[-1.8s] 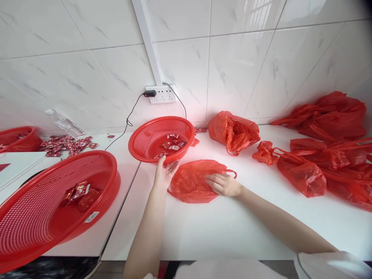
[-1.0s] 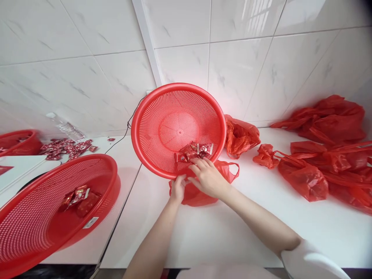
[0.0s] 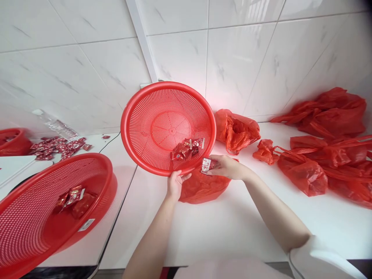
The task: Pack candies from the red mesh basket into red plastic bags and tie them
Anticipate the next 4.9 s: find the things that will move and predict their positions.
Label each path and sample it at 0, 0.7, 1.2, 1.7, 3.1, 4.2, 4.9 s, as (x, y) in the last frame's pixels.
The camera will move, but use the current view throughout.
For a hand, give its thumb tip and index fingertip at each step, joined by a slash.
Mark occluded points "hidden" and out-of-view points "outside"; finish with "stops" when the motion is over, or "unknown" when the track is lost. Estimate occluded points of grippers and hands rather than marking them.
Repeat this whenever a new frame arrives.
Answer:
red mesh basket: (169, 129) (189, 129) (188, 131) (187, 128) (181, 123) (163, 122) (176, 124)
red and white candy packet: (206, 165) (208, 183) (208, 183) hidden hidden hidden hidden
bunch of red wrapped candies: hidden hidden hidden (206, 168) (211, 158) (209, 180) hidden
left hand: (181, 170)/(182, 167) (191, 174)/(190, 174) (190, 174)/(191, 173) (190, 174)/(190, 174) (184, 171)/(185, 167) (176, 168)/(178, 166) (184, 170)/(186, 166)
right hand: (208, 174)/(200, 164) (205, 175)/(201, 161) (204, 178)/(200, 160) (203, 169)/(202, 174) (210, 153)/(205, 156) (207, 182)/(209, 180) (210, 161)/(205, 159)

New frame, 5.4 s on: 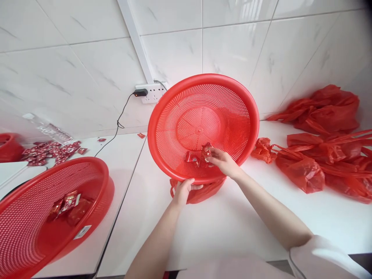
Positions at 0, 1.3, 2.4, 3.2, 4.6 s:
red mesh basket: (203, 129) (168, 123) (200, 127) (157, 121) (149, 128)
bunch of red wrapped candies: (207, 153) (210, 177) hidden hidden hidden
bunch of red wrapped candies: hidden (175, 154) (202, 158) (198, 175) hidden
red candy packet: hidden hidden hidden (185, 140) (202, 165)
left hand: (194, 177)/(193, 168) (177, 171)/(178, 165) (193, 177)/(191, 167) (171, 170)/(171, 164) (167, 168)/(170, 167)
right hand: (208, 158)/(204, 152) (201, 171)/(204, 172) (204, 158)/(199, 157) (201, 175)/(204, 170) (205, 166)/(206, 161)

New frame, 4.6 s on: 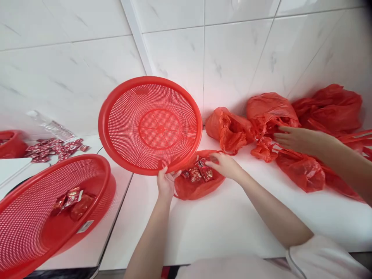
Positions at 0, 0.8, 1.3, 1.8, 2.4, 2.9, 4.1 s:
red mesh basket: (151, 126) (186, 108) hidden outside (4, 266) (32, 222) (32, 222)
red mesh basket: (51, 212) (51, 212) (111, 169) (148, 142) stops
red plastic bag: (198, 177) (198, 177) (198, 177) (198, 177) (198, 177) (196, 180) (213, 201)
left hand: (167, 166)/(170, 165) (125, 177)/(112, 178) unknown
right hand: (205, 164)/(206, 160) (221, 146)/(216, 147) (204, 200)/(195, 201) (118, 261)/(119, 261) (98, 230)/(97, 230) (182, 167)/(178, 166) (221, 168)/(209, 157)

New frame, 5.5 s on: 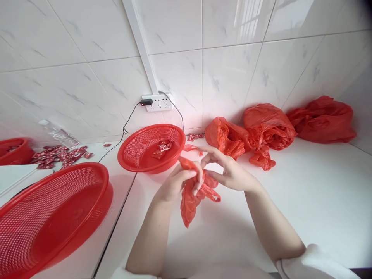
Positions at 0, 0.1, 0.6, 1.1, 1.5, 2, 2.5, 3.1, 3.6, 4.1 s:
red plastic bag: (196, 194) (196, 192) (195, 190) (200, 185) (212, 193) (207, 173) (220, 180) (219, 195) (331, 182) (371, 177)
red plastic bag: (262, 158) (262, 158) (262, 158) (262, 158) (262, 158) (262, 158) (262, 158) (262, 158) (262, 158) (248, 158)
left hand: (198, 171)/(198, 181) (195, 164)/(194, 179) (192, 160)/(196, 177) (188, 157)/(198, 162) (193, 160)/(189, 165) (171, 151)/(176, 172) (179, 156)/(174, 171) (186, 160)/(186, 162) (187, 163)/(186, 167) (195, 162)/(192, 168)
right hand: (208, 173)/(198, 147) (209, 172)/(198, 146) (197, 173)/(198, 175) (207, 161)/(212, 165) (221, 150)/(223, 148) (244, 147)/(241, 143) (259, 151)/(251, 147) (222, 191)/(211, 188) (320, 165)/(317, 159) (251, 156)/(250, 156)

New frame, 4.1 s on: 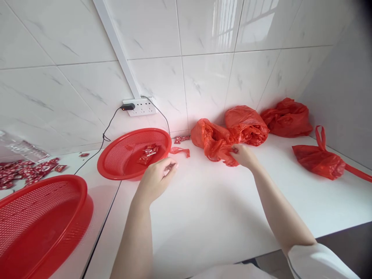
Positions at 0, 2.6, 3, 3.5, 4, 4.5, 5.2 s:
red mesh basket: (134, 153) (134, 153) (134, 153) (134, 153) (134, 153) (135, 156) (143, 153)
red plastic bag: (230, 156) (189, 186) (190, 186) (191, 193) (190, 188) (189, 191) (189, 191)
left hand: (179, 164)/(177, 170) (175, 190)/(173, 183) (185, 193)/(177, 183) (186, 205)/(184, 188) (178, 197)/(174, 192) (148, 168)/(159, 172) (143, 174)/(148, 174)
right hand: (232, 154)/(231, 154) (211, 183)/(207, 181) (216, 166)/(214, 167) (207, 196)/(191, 181) (207, 191)/(199, 175) (210, 169)/(206, 168) (231, 160)/(228, 170)

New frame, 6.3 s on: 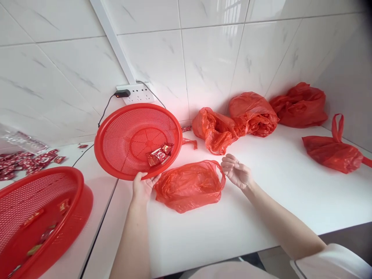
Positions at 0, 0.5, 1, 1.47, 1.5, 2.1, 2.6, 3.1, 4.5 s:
red mesh basket: (138, 141) (139, 141) (139, 140) (139, 140) (139, 140) (137, 130) (170, 132) (165, 135) (175, 129)
red and white candy packets: (160, 156) (160, 156) (160, 156) (160, 156) (160, 156) (160, 156) (181, 151) (181, 149) hidden
left hand: (148, 174)/(148, 169) (148, 171)/(149, 167) (148, 171)/(149, 167) (148, 171)/(149, 168) (147, 171)/(149, 168) (152, 171)/(152, 164) (171, 176)/(173, 169) (168, 175)/(170, 169) (181, 180)/(183, 173)
right hand: (234, 165)/(236, 163) (236, 167)/(238, 163) (234, 167)/(237, 163) (236, 168)/(239, 165) (236, 168)/(239, 165) (226, 165)/(226, 168) (184, 156)/(185, 147) (184, 155)/(183, 152) (188, 160)/(192, 152)

